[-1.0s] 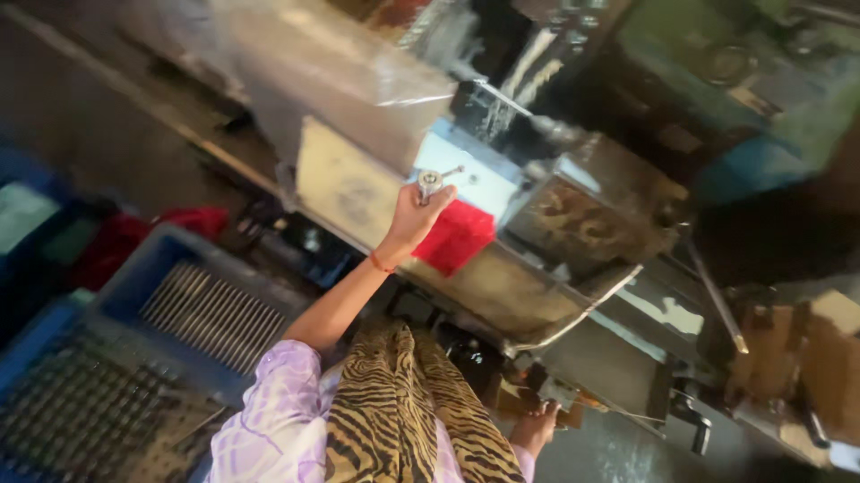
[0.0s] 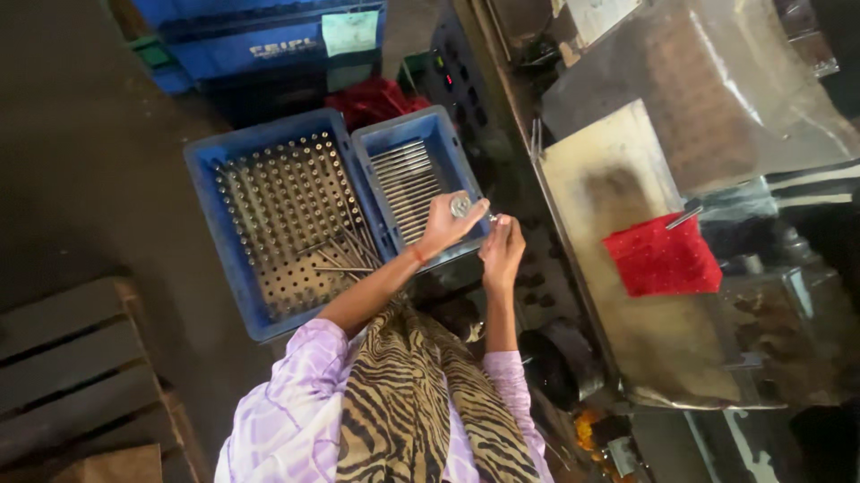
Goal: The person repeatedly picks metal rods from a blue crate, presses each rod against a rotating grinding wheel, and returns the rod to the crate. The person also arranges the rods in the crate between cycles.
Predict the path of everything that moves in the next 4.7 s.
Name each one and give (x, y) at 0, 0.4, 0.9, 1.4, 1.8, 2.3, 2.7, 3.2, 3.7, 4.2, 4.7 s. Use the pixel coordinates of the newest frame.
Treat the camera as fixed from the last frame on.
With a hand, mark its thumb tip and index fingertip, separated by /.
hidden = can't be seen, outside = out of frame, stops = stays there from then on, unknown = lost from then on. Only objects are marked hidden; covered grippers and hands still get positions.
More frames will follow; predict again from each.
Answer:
steel rod: (460, 208) (446, 204) (469, 222) (363, 242) hidden hidden hidden hidden hidden hidden hidden
metal ring clamp with screw handle: (462, 207) (450, 202) (515, 185) (549, 273) (518, 274) (463, 254) (470, 270) (485, 267) (483, 295) (489, 285) (486, 292)
steel rod: hidden hidden hidden hidden hidden (422, 261) (454, 276) (445, 285) (465, 303) (472, 291) (471, 299)
left hand: (484, 205)/(466, 216) (476, 193)/(458, 208) (484, 221)/(474, 206) (380, 234)/(378, 231) (371, 253)/(375, 243) (429, 258)/(436, 232) (474, 283)/(479, 264) (494, 276)/(493, 276) (494, 317)/(495, 300) (496, 304)/(498, 297) (498, 310)/(496, 303)
right hand: (506, 218)/(491, 223) (490, 215)/(479, 211) (528, 208)/(529, 210) (563, 294)/(564, 293) (532, 297)/(533, 296) (486, 280)/(484, 273) (502, 296)/(493, 289) (511, 306)/(503, 309) (497, 332)/(505, 327) (491, 320)/(495, 322) (498, 347)/(501, 353)

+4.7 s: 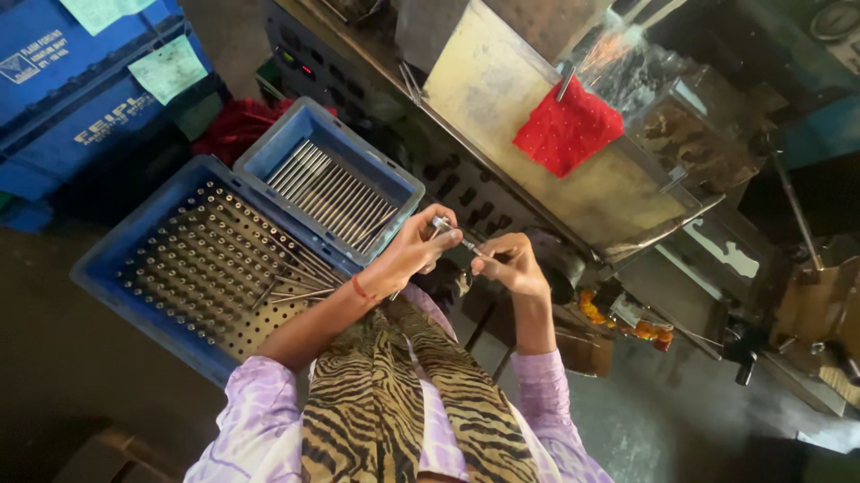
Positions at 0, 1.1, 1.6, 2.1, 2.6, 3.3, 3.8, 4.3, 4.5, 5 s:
metal ring clamp with screw handle: (441, 224) (342, 218) (464, 147) (591, 106) (629, 40) hidden hidden hidden (608, 30) (625, 11)
steel rod: (431, 237) (341, 259) (449, 190) (568, 143) (629, 76) (611, 72) (607, 72) (606, 71) (611, 62) (628, 42)
long metal tailstock lever: (798, 212) (798, 212) (798, 212) (798, 212) (784, 210) stops
left hand: (459, 233)/(454, 229) (337, 208)/(333, 231) (463, 146)/(457, 149) (600, 114)/(594, 111) (651, 38)/(634, 35) (629, 26)/(615, 23) (624, 27)/(611, 23) (625, 23)/(612, 20) (629, 21)/(618, 11) (648, 22)/(637, 9)
right hand: (476, 265)/(483, 269) (560, 188)/(551, 196) (576, 165)/(569, 172) (747, 219)/(741, 219) (823, 233)/(809, 253) (828, 237)/(810, 255) stops

